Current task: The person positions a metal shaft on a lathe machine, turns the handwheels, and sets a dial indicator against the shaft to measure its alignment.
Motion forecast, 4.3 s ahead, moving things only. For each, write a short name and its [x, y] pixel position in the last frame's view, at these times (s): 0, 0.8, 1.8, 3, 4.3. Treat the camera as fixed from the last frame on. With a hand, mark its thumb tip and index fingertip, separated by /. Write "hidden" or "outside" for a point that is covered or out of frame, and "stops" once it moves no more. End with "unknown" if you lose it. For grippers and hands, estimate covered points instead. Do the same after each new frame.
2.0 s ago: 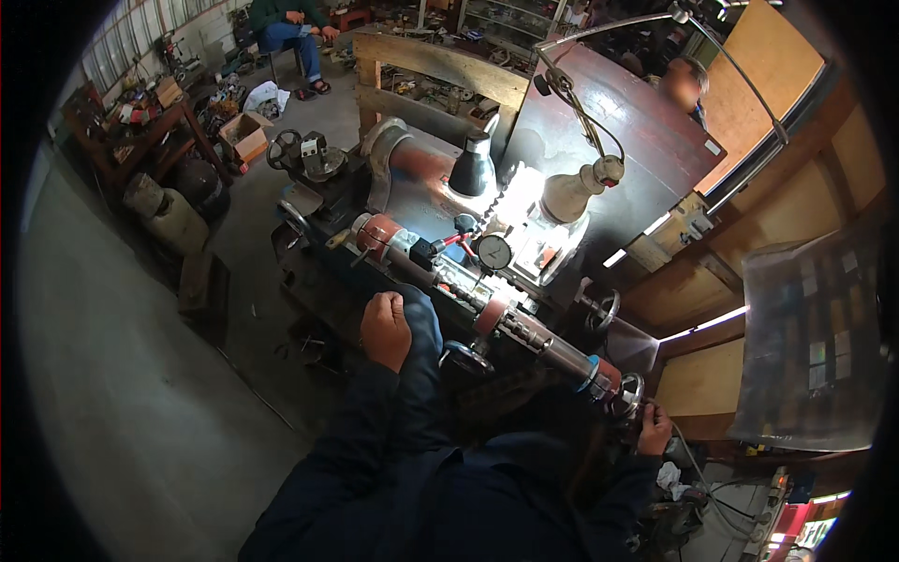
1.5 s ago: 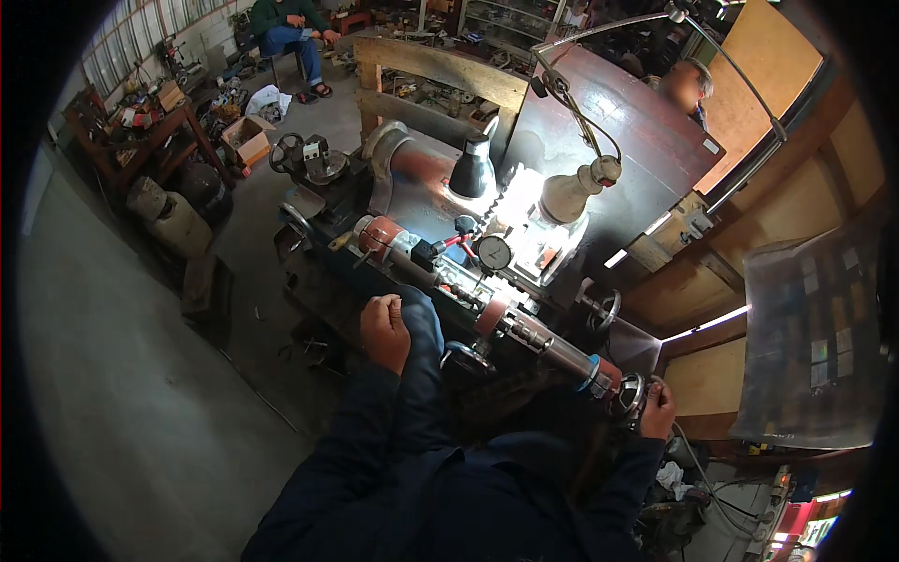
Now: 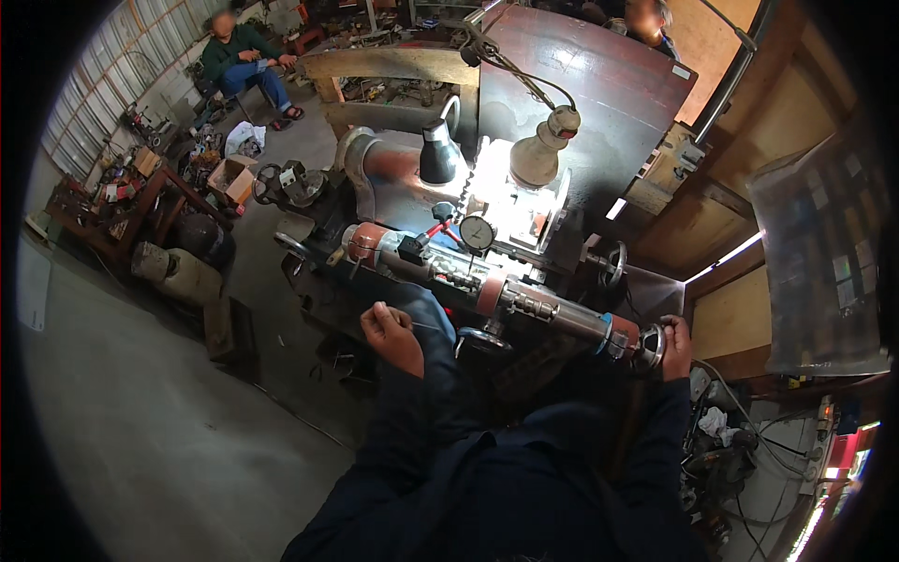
left hand: [376, 301]/[385, 305] [386, 300]/[393, 307] [428, 294]/[433, 293] [458, 276]/[454, 275] [466, 282]/[462, 282]
right hand: [671, 328]/[665, 318] [648, 365]/[650, 352] [669, 318]/[668, 315] [651, 338]/[660, 324] [650, 339]/[659, 325]

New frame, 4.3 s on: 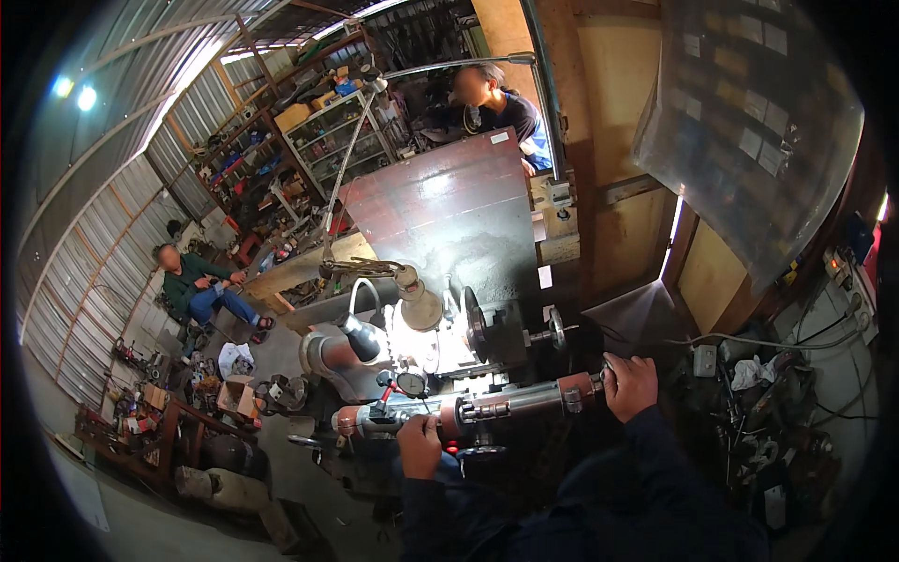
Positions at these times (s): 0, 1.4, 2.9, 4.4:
chrome spoked spindle handwheel: [607, 379] [614, 380] [642, 365] [646, 365]
left hand: [434, 418]/[433, 419] [435, 421]/[431, 422] [562, 480]/[561, 477] [566, 478]/[564, 475]
right hand: [609, 372]/[610, 356] [642, 370]/[640, 361] [657, 354]/[654, 352] [638, 368]/[638, 366]

